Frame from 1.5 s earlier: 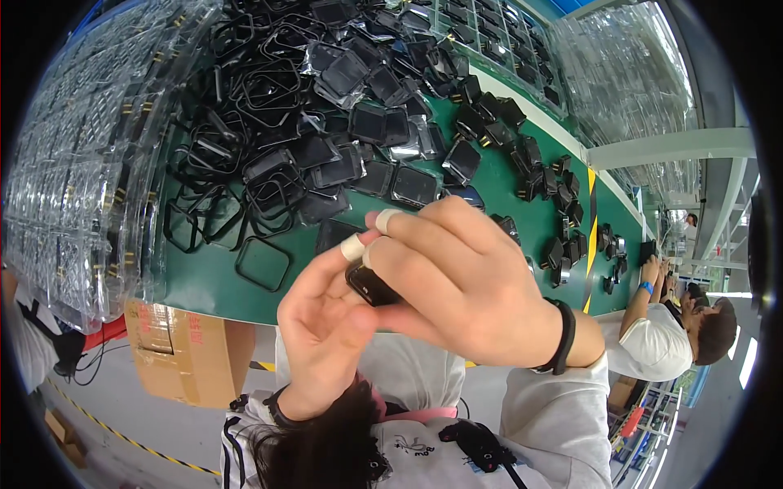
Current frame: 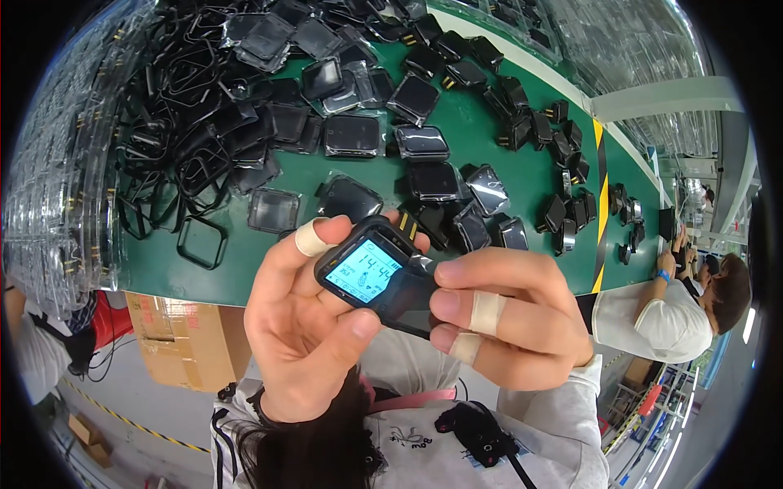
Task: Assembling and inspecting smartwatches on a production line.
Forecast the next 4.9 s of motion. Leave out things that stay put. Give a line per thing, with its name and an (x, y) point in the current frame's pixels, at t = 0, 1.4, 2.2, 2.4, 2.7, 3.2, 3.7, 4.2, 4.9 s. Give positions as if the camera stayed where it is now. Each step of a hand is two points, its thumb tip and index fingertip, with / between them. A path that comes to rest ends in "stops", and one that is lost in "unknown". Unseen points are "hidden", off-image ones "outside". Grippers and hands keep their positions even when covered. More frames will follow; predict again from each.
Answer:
black smartwatch body: (366, 268) (278, 236) (190, 209) (176, 209) (189, 213) (338, 252) (441, 266) (466, 280) (461, 291)
dark glass watch cover: (410, 303) (334, 256) hidden hidden hidden hidden hidden hidden hidden
dark glass watch cover: hidden hidden hidden hidden (325, 85) (406, 321) (483, 330) (471, 288) (460, 296)
left hand: (371, 319)/(334, 208) (275, 275)/(257, 192) (198, 238)/(175, 183) (184, 236)/(160, 188) (197, 241)/(168, 191) (325, 309)/(303, 191) (420, 308)/(409, 215) (443, 321)/(455, 241) (457, 311)/(444, 256)
right hand: (437, 311)/(458, 323) (398, 261)/(379, 214) unknown

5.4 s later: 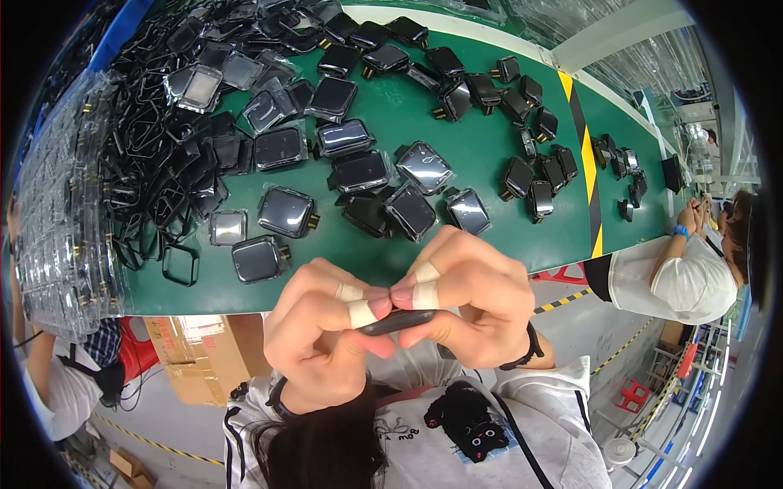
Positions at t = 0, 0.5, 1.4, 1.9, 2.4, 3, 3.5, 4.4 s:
black smartwatch body: (396, 320) (395, 281) (357, 225) (343, 225) stops
black smartwatch body: (516, 177) (516, 177) (493, 175) (227, 255) (231, 262) (207, 254) (237, 236) (385, 249)
dark glass watch cover: hidden hidden hidden hidden hidden (194, 86) (279, 283) (391, 255)
left hand: (402, 328)/(376, 305) (371, 295)/(344, 264) (351, 242)/(322, 197) (186, 282)/(208, 213) (243, 281)/(222, 226) (190, 281)/(184, 234) (218, 263)/(208, 213) (384, 294)/(371, 211)
right hand: (398, 339)/(408, 301) (404, 304)/(419, 275) (490, 200)/(480, 152) (200, 131)/(196, 113) (244, 274)/(202, 233) (226, 86)/(202, 79) (322, 275)/(283, 271) (400, 266)/(400, 216)

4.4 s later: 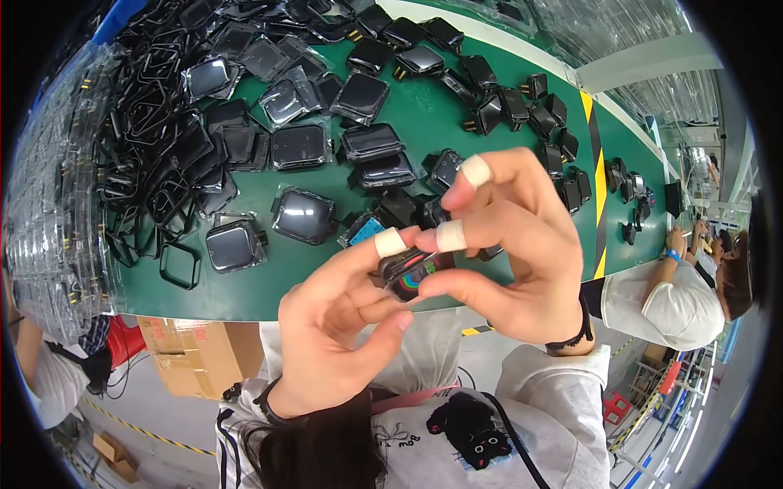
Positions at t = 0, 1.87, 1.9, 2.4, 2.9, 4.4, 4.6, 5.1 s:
black smartwatch body: (414, 270) (392, 321) (389, 327) (420, 296) (426, 258) stops
black smartwatch body: (560, 222) (560, 222) (560, 222) (550, 220) (276, 293) (159, 277) (165, 280) (304, 269)
dark glass watch cover: hidden hidden hidden hidden hidden (187, 158) (251, 257) (445, 300)
left hand: (405, 314)/(400, 228) (387, 324)/(377, 321) (387, 325)/(372, 323) (419, 307)/(400, 271) (320, 321)/(323, 241) (183, 297)/(156, 260) (186, 304)/(159, 262) (296, 301)/(255, 244)
right hand: (428, 288)/(436, 240) (407, 336)/(416, 309) (406, 343)/(413, 315) (518, 242)/(544, 205) (333, 218)/(304, 146) (232, 152)/(206, 143) (319, 260)/(289, 267) (465, 309)/(497, 321)

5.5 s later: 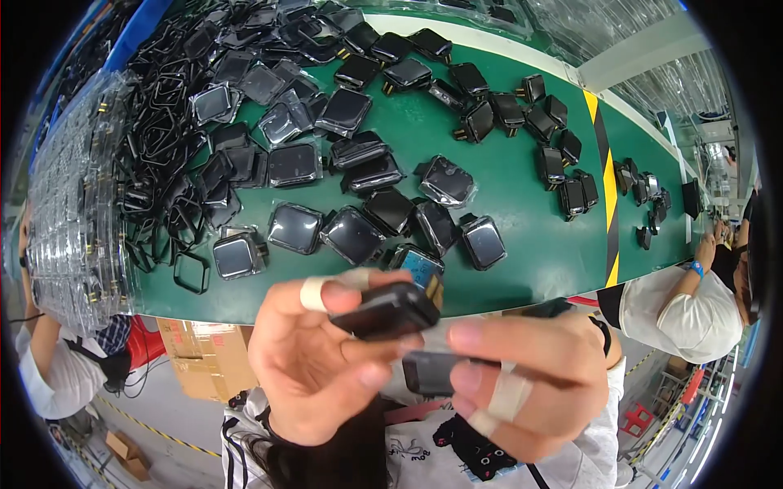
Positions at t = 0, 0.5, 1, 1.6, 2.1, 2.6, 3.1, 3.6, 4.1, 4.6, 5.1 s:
black smartwatch body: (387, 311) (415, 350) (406, 302) (404, 299) (392, 291) (397, 280) (389, 295) (401, 334) (419, 324) (314, 305) (314, 292)
black smartwatch body: (549, 165) (549, 165) (549, 165) (549, 165) (549, 165) (549, 165) (549, 165) (549, 165) (549, 165) (464, 210) (336, 278)
dark glass watch cover: (438, 373) (449, 401) (417, 348) (425, 333) (424, 339) (407, 307) (393, 302) (402, 339) (421, 329) hidden hidden
left hand: (385, 367)/(339, 286) (408, 410)/(359, 327) (402, 358)/(387, 273) (399, 342)/(383, 265) (380, 326)/(366, 255) (376, 312)/(372, 248) (393, 320)/(374, 265) (395, 337)/(374, 315) (416, 333)/(386, 308) (308, 322)/(283, 291) (266, 290)/(291, 233)
right hand: (470, 370)/(480, 393) (477, 386)/(485, 411) (449, 360)/(451, 386) (446, 347)/(454, 371) (437, 346)/(444, 365) (429, 308)/(431, 285) (406, 295)/(413, 265) (406, 345)/(413, 310) (419, 349)/(433, 303) (500, 218)/(528, 171) (373, 239)/(342, 193)

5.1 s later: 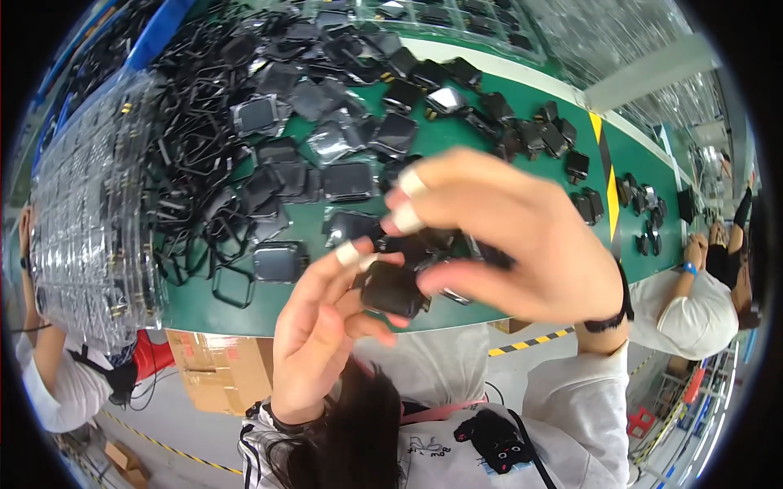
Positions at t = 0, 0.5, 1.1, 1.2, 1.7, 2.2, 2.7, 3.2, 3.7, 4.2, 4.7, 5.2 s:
black smartwatch body: (361, 302) (365, 284) stops
black smartwatch body: (394, 289) (213, 291) (231, 249) (237, 250) (225, 255) (257, 272) (248, 276) (224, 281) (327, 284) (452, 290) (476, 286) (481, 310)
dark glass watch cover: hidden (276, 81) (332, 119) (323, 167) (323, 167) (323, 167) (323, 167) (323, 167) (323, 167) hidden hidden hidden
dark glass watch cover: hidden hidden hidden hidden hidden hidden hidden (304, 54) (435, 312) (441, 320) (455, 288) (452, 312)
thin black bezel frame: hidden hidden hidden hidden (236, 122) (296, 265) (292, 270) hidden hidden hidden hidden hidden
left hand: (334, 302)/(349, 247) (253, 320)/(246, 255) (271, 270)/(254, 230) (271, 270)/(254, 230) (260, 275)/(242, 235) (300, 293)/(276, 241) (286, 293)/(266, 246) (258, 295)/(239, 249) (313, 295)/(292, 245) (421, 314)/(402, 253) (452, 324)/(423, 251) (439, 317)/(411, 269)
right hand: (436, 252)/(419, 211) (273, 93)/(262, 67) (337, 134)/(324, 115) (335, 129)/(328, 113) (237, 108)/(237, 85) (310, 262)/(294, 240) (291, 244)/(287, 234) (335, 53)/(311, 49) (470, 308)/(509, 323) (473, 321)/(486, 305) (463, 296)/(475, 252) (457, 328)/(470, 284)

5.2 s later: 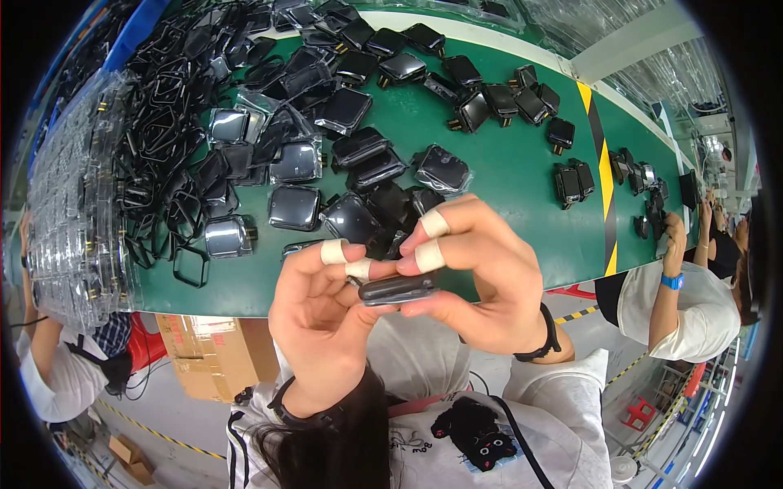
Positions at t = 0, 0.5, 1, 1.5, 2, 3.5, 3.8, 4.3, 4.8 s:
black smartwatch body: (396, 287) (388, 286) (391, 281) (390, 301) (403, 304) (416, 313) (428, 328) (412, 339) (378, 341)
dark glass watch cover: (398, 293) (393, 296) (394, 286) (391, 305) (405, 309) hidden hidden hidden hidden
left hand: (387, 299)/(349, 245) (352, 293)/(328, 278) (375, 292)/(330, 259) (386, 305)/(372, 282) (395, 303)/(381, 280) (409, 313)/(389, 313) (436, 350)/(419, 351) (408, 402)/(381, 429) (403, 436)/(386, 446)
right hand: (407, 312)/(414, 260) (414, 326)/(434, 281) (399, 324)/(418, 261) (389, 315)/(404, 267) (407, 323)/(423, 283) (421, 302)/(431, 298) (434, 327)/(458, 307) (420, 387)/(428, 391) (391, 434)/(380, 434)

